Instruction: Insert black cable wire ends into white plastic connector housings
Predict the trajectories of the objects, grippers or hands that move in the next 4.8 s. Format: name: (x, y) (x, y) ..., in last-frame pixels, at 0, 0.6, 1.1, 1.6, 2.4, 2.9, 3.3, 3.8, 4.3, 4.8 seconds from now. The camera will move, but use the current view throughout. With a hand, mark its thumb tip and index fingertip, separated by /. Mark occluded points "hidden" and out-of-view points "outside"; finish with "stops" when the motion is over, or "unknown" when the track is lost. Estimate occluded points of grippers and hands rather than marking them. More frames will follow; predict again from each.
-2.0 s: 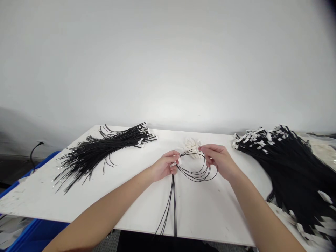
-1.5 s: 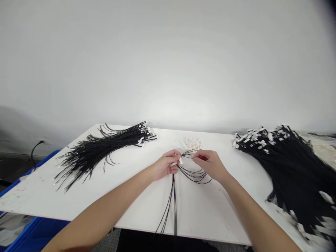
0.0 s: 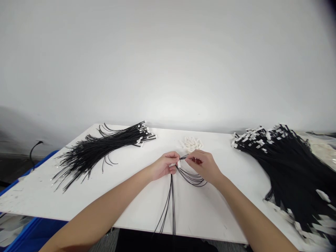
black wire harness with white connectors: (186, 174) (182, 168) (182, 163) (181, 165) (181, 167) (180, 165) (179, 166) stops
left hand: (180, 160)/(178, 160) (178, 156)/(177, 156) (175, 153)/(175, 155) (177, 155)/(177, 156) (182, 160)/(178, 165) (175, 150)/(174, 153) stops
right hand: (189, 160)/(188, 163) (187, 163)/(186, 159) (175, 180)/(175, 180) (174, 185)/(173, 186) (175, 186)/(167, 188) (179, 175)/(175, 182) (178, 177)/(175, 184) (176, 178)/(175, 183) (176, 178)/(172, 183) (177, 177)/(173, 180)

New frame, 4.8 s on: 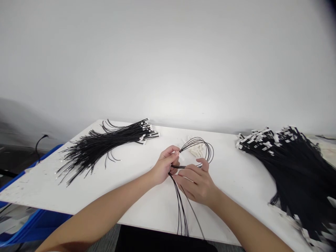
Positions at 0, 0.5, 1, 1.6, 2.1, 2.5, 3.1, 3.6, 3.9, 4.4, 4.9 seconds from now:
left hand: (178, 151)/(178, 153) (179, 150)/(178, 153) (182, 154)/(182, 155) (181, 151)/(182, 156) (180, 150)/(182, 155) (180, 151)/(180, 158) stops
right hand: (180, 177)/(177, 180) (222, 140)/(217, 146) (201, 149)/(196, 152) (189, 161)/(182, 160) (193, 159)/(191, 159) (193, 158)/(192, 165) (191, 160)/(190, 166) (191, 160)/(191, 167) (191, 160)/(191, 166) (190, 162)/(189, 167) (189, 164)/(191, 170)

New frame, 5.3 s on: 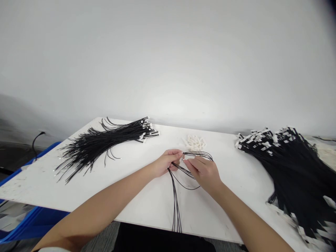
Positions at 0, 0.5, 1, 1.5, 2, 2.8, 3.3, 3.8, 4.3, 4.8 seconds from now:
right hand: (188, 163)/(192, 170) (183, 170)/(179, 173) (181, 175)/(177, 179) (181, 172)/(178, 176) (181, 173)/(177, 173) (240, 139)/(231, 141) (196, 155)/(191, 163) (196, 162)/(196, 173) stops

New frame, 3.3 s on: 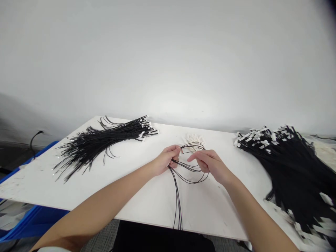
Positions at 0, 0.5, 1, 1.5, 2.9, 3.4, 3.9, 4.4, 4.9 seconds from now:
black wire harness with white connectors: (186, 166) (186, 166) (186, 166) (186, 166) (185, 167) (183, 162) stops
right hand: (196, 153)/(190, 162) (195, 160)/(195, 171) (194, 159)/(196, 171) (193, 159)/(196, 172) (190, 156)/(188, 164) (186, 171)/(184, 173) (177, 173)/(178, 173) (179, 170)/(176, 171) (180, 170)/(176, 171)

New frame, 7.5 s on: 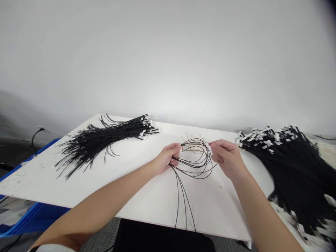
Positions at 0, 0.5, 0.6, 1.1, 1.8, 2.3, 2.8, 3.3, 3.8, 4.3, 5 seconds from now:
right hand: (212, 145)/(212, 145) (197, 153)/(199, 156) (196, 152)/(199, 156) (196, 154)/(197, 156) (194, 156)/(194, 157) (193, 156)/(194, 158) (192, 158)/(194, 159) (193, 157)/(191, 152) (183, 172)/(180, 177) (185, 173)/(181, 176) (184, 175)/(181, 175)

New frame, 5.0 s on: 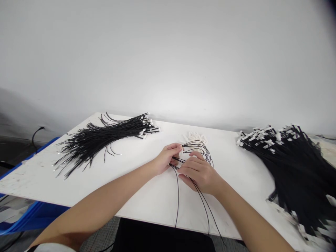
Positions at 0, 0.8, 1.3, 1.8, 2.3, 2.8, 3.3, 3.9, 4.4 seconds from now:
black wire harness with white connectors: (185, 162) (189, 165) stops
right hand: (184, 175)/(180, 174) (236, 135)/(229, 138) (233, 130)/(224, 133) (200, 149)/(200, 150) (196, 156)/(198, 158) (201, 148)/(202, 150) (244, 134)/(238, 137) (197, 157)/(200, 159) (196, 156)/(198, 160)

